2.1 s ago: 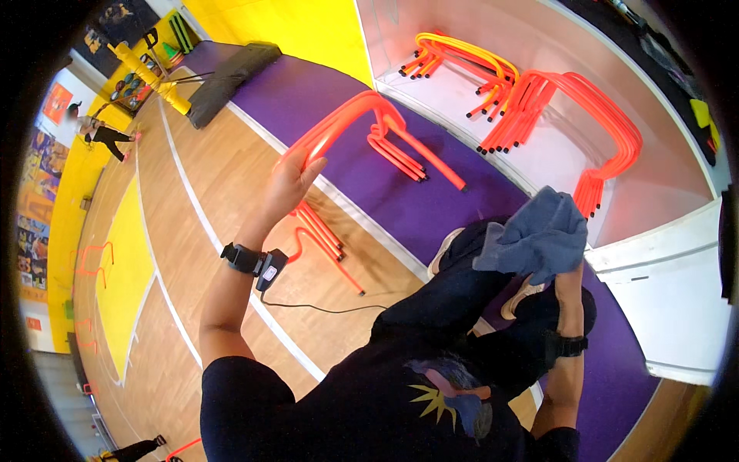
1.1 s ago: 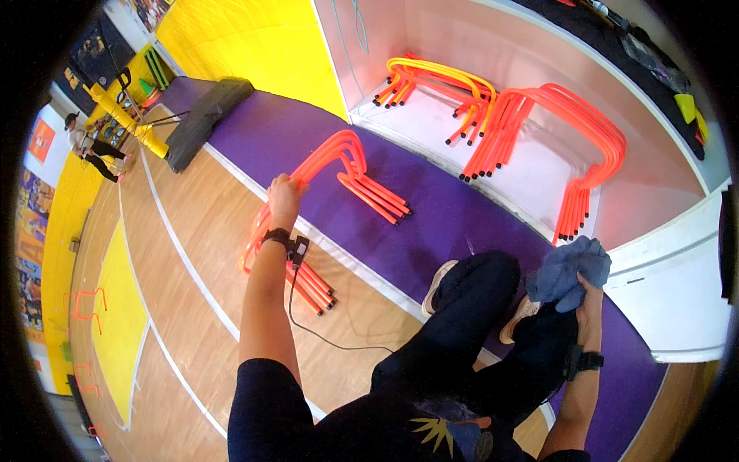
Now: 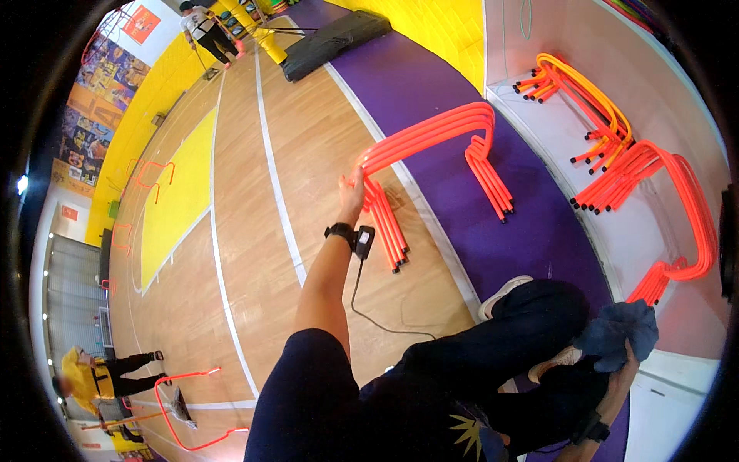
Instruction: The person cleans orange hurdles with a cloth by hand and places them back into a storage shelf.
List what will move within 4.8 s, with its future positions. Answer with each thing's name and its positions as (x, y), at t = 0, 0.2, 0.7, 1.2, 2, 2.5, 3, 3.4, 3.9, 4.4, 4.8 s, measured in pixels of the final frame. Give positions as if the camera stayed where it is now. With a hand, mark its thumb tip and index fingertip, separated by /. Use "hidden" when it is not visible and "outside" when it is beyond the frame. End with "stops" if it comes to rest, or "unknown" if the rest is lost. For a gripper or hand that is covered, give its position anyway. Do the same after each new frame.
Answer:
blue-grey cloth: (619, 333) (620, 334) (619, 334) (619, 362) (637, 355) (645, 343) (643, 312) (636, 353) (634, 354) (623, 335) (606, 306)
orange hurdle: (685, 196) (685, 196) (685, 196) (685, 196) (680, 215) (638, 266) (599, 295) (598, 335) (625, 308) (632, 250) (714, 295)
left hand: (365, 169)/(346, 176) (368, 170)/(363, 178) (464, 153)/(452, 125) (614, 168)/(619, 138) (645, 186)/(649, 168) (602, 247)/(595, 232) (559, 277)/(546, 266) (517, 297)/(505, 286) (475, 282)/(461, 276) (507, 239)/(484, 216) (625, 242)/(595, 222)
right hand: (629, 343)/(633, 332) (627, 344)/(634, 334) (621, 340)/(628, 331) (624, 372)/(628, 363) (642, 357)/(645, 350) (637, 342)/(650, 339) (636, 326)/(644, 312) (631, 349)/(656, 353) (631, 344)/(654, 348) (623, 343)/(638, 334) (584, 320)/(623, 292)

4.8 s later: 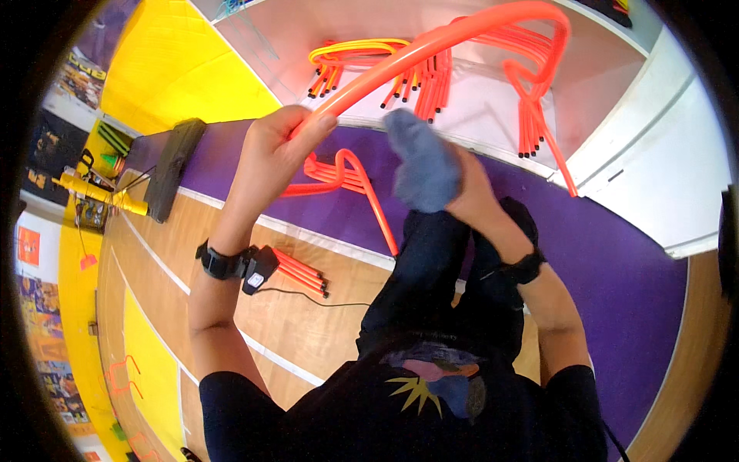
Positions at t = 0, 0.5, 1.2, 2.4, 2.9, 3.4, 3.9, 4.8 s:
blue-grey cloth: (423, 164) (342, 170) (377, 252) (517, 183) (517, 187) (518, 187) (516, 174) (556, 188)
orange hurdle: (421, 49) (474, 51) (335, 98) (262, 195) (262, 191) (266, 182) (261, 193) (261, 193)
left hand: (330, 122)/(317, 135) (320, 120)/(312, 130) (268, 177)/(252, 186) (252, 232)/(245, 240) (253, 228)/(234, 219) (255, 223)/(238, 210) (300, 177)/(276, 154) (460, 58)/(448, 36)
right hand: (416, 189)/(426, 143) (354, 169)/(349, 150) (393, 259)/(382, 237) (533, 192)/(533, 177) (534, 196)/(533, 182) (532, 196)/(533, 181) (528, 182)/(527, 165) (580, 187)/(566, 180)

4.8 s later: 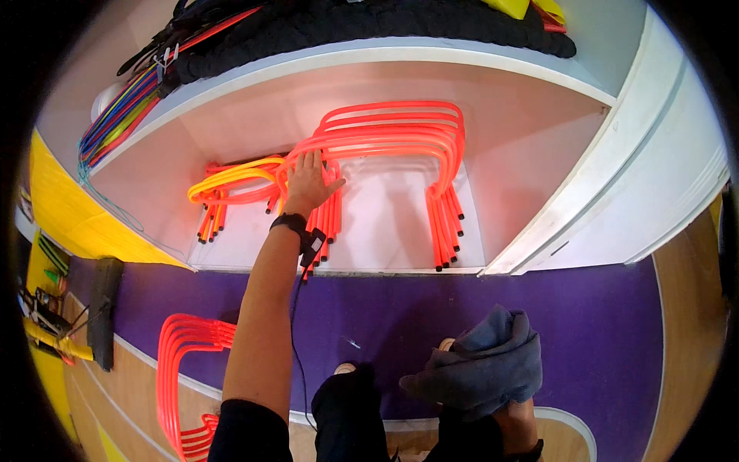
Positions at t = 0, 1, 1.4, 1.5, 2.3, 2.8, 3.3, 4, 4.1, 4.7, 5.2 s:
blue-grey cloth: (483, 364) (337, 382) (413, 372) (414, 372) (327, 402) (368, 375) (285, 458) outside outside outside (245, 445)
orange hurdle: (372, 151) (293, 429) (300, 460) (282, 461) outside outside outside outside outside outside outside
left hand: (338, 178)/(317, 150) (280, 421)/(262, 418) outside outside outside outside (184, 457)/(190, 455) (193, 456)/(207, 448) (196, 441)/(200, 438) outside unknown
right hand: (516, 360)/(498, 339) (356, 380)/(339, 368) (396, 373)/(445, 354) (396, 376)/(436, 353) (346, 395)/(349, 383) (404, 382)/(400, 367) outside/(272, 435) outside outside outside (225, 447)/(219, 423)

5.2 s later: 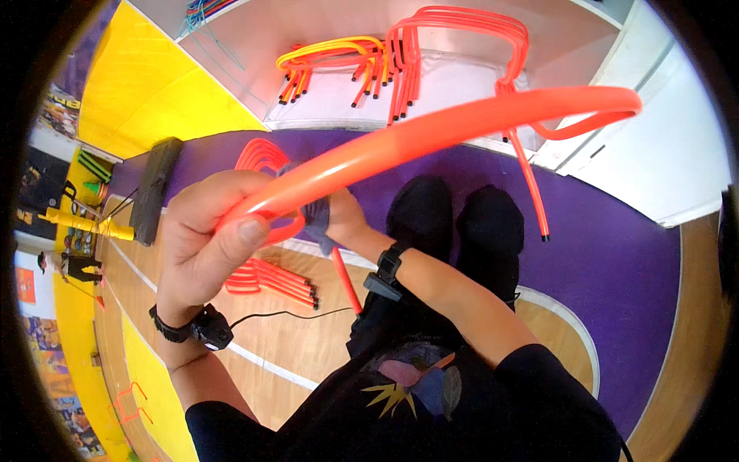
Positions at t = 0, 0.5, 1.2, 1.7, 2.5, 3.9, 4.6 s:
blue-grey cloth: (318, 217) (349, 273) (484, 172) (477, 176) (471, 177) (496, 169) (474, 83)
orange hurdle: (416, 136) (292, 110) (269, 216) (247, 218) (246, 208) stops
orange hurdle: (456, 24) (456, 24) (456, 24) (456, 24) (456, 24) (465, 43) (421, 98)
left hand: (246, 228)/(267, 202) (194, 214)/(212, 212) (244, 258)/(242, 258) (229, 275)/(222, 272) (239, 239)/(231, 239) (429, 52)/(418, 43) (353, 148)/(337, 150)
right hand: (296, 218)/(299, 192) (347, 277)/(336, 248) (494, 171)/(490, 156) (490, 176)/(487, 164) (478, 181)/(477, 165) (495, 191)/(494, 173) (482, 100)/(493, 75)

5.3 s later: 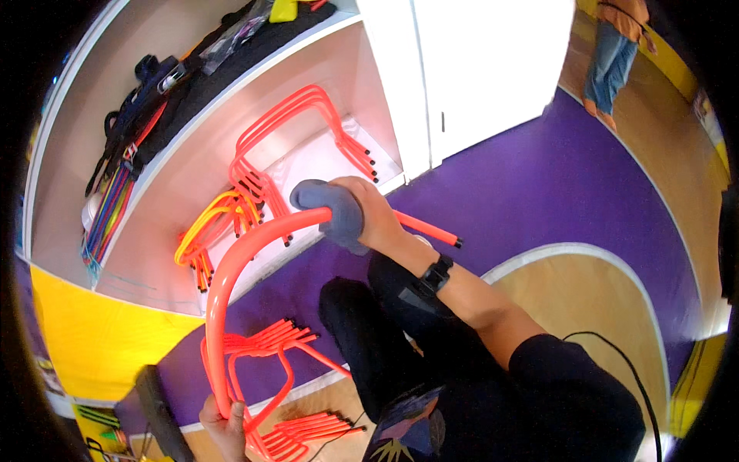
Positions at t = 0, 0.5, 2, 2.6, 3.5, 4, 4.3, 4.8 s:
blue-grey cloth: (333, 211) (362, 212) (318, 384) (389, 239) (382, 246) (395, 240) (392, 233) (394, 231)
orange hurdle: (229, 269) (183, 257) (69, 248) (205, 374) (230, 386) (239, 374) (250, 398) (256, 407)
left hand: (237, 398)/(229, 403) (200, 363)/(197, 369) (136, 388)/(135, 377) (233, 425)/(234, 426) (252, 422)/(252, 420) (263, 417)/(246, 412) (281, 446)/(264, 446) (288, 455)/(286, 459)
right hand: (333, 223)/(337, 184) (387, 215)/(386, 204) (322, 375)/(308, 372) (394, 233)/(381, 230) (387, 243)/(376, 232) (400, 233)/(393, 231) (403, 223)/(398, 220) (403, 219)/(397, 217)

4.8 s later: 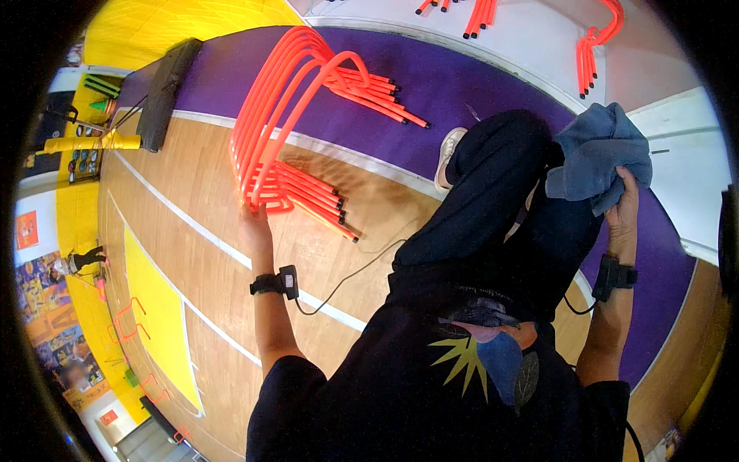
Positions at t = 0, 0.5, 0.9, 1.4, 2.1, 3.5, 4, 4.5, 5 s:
blue-grey cloth: (598, 156) (598, 159) (601, 161) (602, 162) (601, 166) (607, 161) (608, 152) (604, 118) (599, 96)
orange hurdle: (284, 129) (281, 135) (287, 131) (282, 109) (281, 101) (274, 112) stops
orange hurdle: outside outside outside outside outside outside outside (582, 34) (568, 85)
left hand: (262, 204)/(255, 206) (251, 221)/(248, 225) (260, 206)/(243, 197) (284, 117)/(277, 117) (281, 114)/(263, 98) outside outside (543, 44)/(525, 35) (481, 110)/(464, 109)
right hand: (618, 165)/(610, 153) (619, 166)/(613, 156) (621, 172)/(614, 159) (618, 174)/(613, 161) (619, 179)/(611, 166) (610, 169)/(604, 156) (613, 160)/(607, 147) (613, 120)/(607, 111) (626, 90)/(613, 79)

